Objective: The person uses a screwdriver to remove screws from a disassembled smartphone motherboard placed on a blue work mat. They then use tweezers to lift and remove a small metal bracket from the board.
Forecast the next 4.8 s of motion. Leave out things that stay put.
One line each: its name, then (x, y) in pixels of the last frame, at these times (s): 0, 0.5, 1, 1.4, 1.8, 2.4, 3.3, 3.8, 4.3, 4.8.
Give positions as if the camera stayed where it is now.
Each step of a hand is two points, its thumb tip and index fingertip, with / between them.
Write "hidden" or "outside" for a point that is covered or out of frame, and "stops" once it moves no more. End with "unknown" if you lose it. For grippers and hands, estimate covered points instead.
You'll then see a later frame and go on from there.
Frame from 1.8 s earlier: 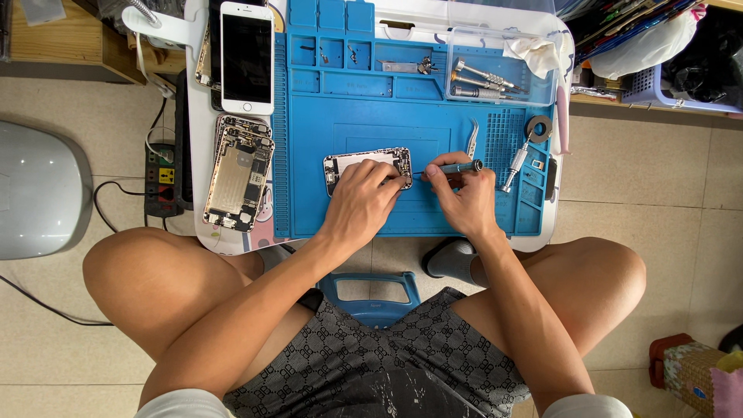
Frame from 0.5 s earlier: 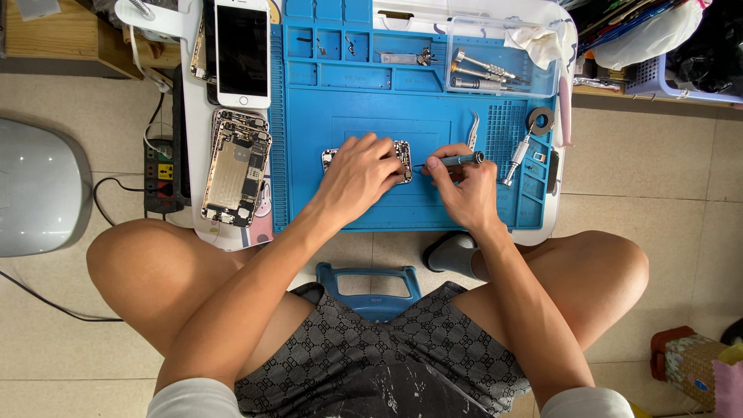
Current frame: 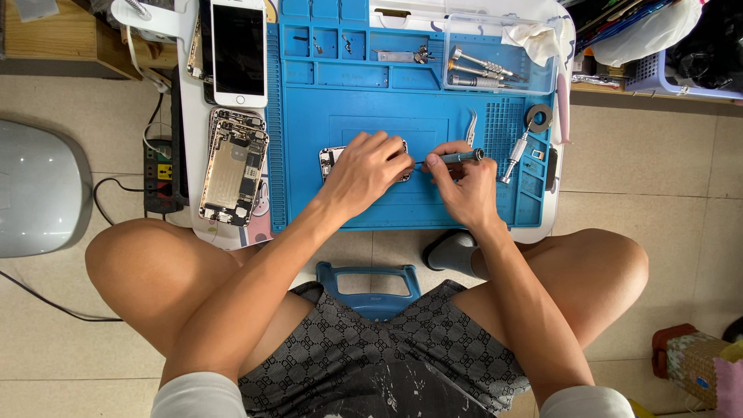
blue precision screwdriver: (454, 158) (455, 156) (455, 157) (455, 156) (454, 156) (449, 158) (438, 158) stops
left hand: (409, 164)/(401, 168) (402, 170)/(397, 175) (406, 175)/(399, 179) (406, 172)/(407, 176) (405, 175)/(401, 178) (400, 191)/(405, 179) (398, 195)/(404, 177) stops
right hand: (433, 154)/(433, 158) (435, 152)/(434, 155) (434, 153)/(433, 156) (433, 153)/(432, 156) (433, 153)/(433, 155) (426, 155)/(428, 160) (416, 157)/(420, 162) stops

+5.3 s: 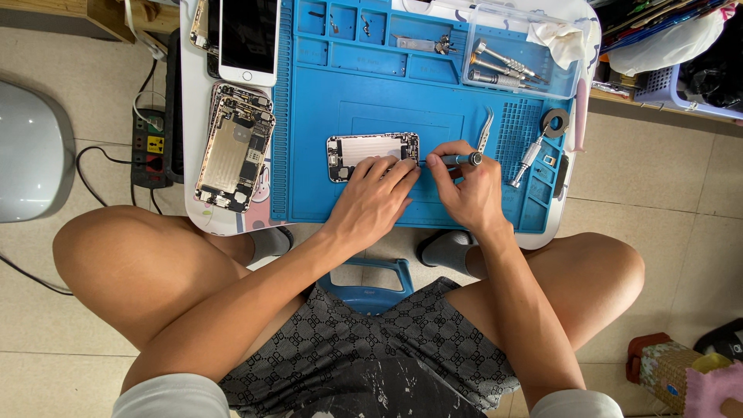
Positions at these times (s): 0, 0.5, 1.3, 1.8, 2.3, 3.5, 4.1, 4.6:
left hand: (408, 196)/(414, 174) (405, 190)/(417, 175) (399, 181)/(415, 177) stops

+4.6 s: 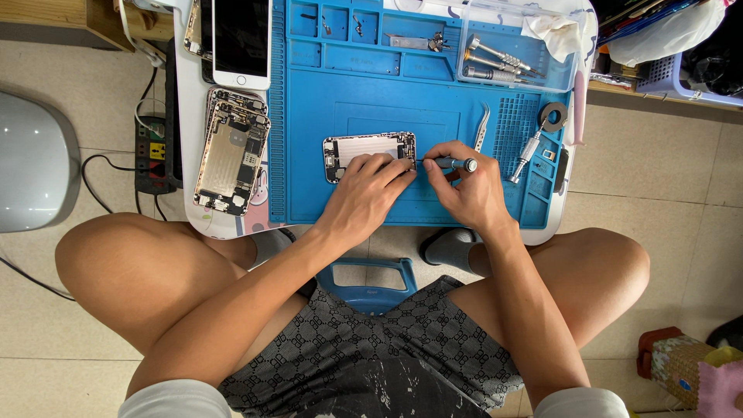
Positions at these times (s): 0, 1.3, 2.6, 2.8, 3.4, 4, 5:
blue precision screwdriver: (448, 163) (465, 164) (451, 163) (449, 163) (448, 163) (446, 164) (452, 160)
left hand: (398, 181)/(411, 175) (410, 168)/(417, 163) (403, 182)/(405, 166) stops
right hand: (427, 160)/(428, 157) (441, 164)/(440, 162) (427, 158)/(427, 161) stops

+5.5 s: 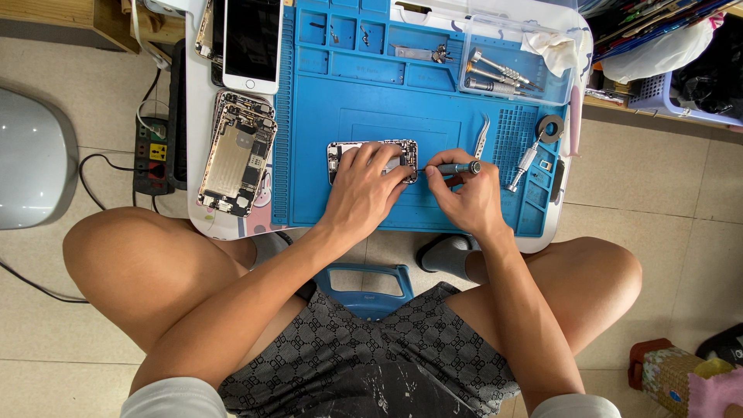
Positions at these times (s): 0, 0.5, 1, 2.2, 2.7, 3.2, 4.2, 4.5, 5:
blue precision screwdriver: (453, 168) (451, 169) (448, 170) (443, 168) (442, 174) (439, 175) (467, 157) (472, 157) (473, 158)
left hand: (401, 182)/(407, 174) (401, 181)/(406, 174) (401, 181)/(407, 174) (401, 183)/(407, 172) (417, 176)/(412, 171) (416, 172)/(410, 174) (417, 175)/(412, 166) (421, 168)/(426, 167) (420, 167)/(425, 167)
right hand: (431, 165)/(431, 168) (429, 166)/(429, 169) (427, 166)/(428, 168) (426, 170)/(424, 169) (418, 166)/(423, 168) (414, 169)/(419, 168) (442, 153)/(438, 158) (452, 150)/(445, 156) (453, 152)/(446, 158)

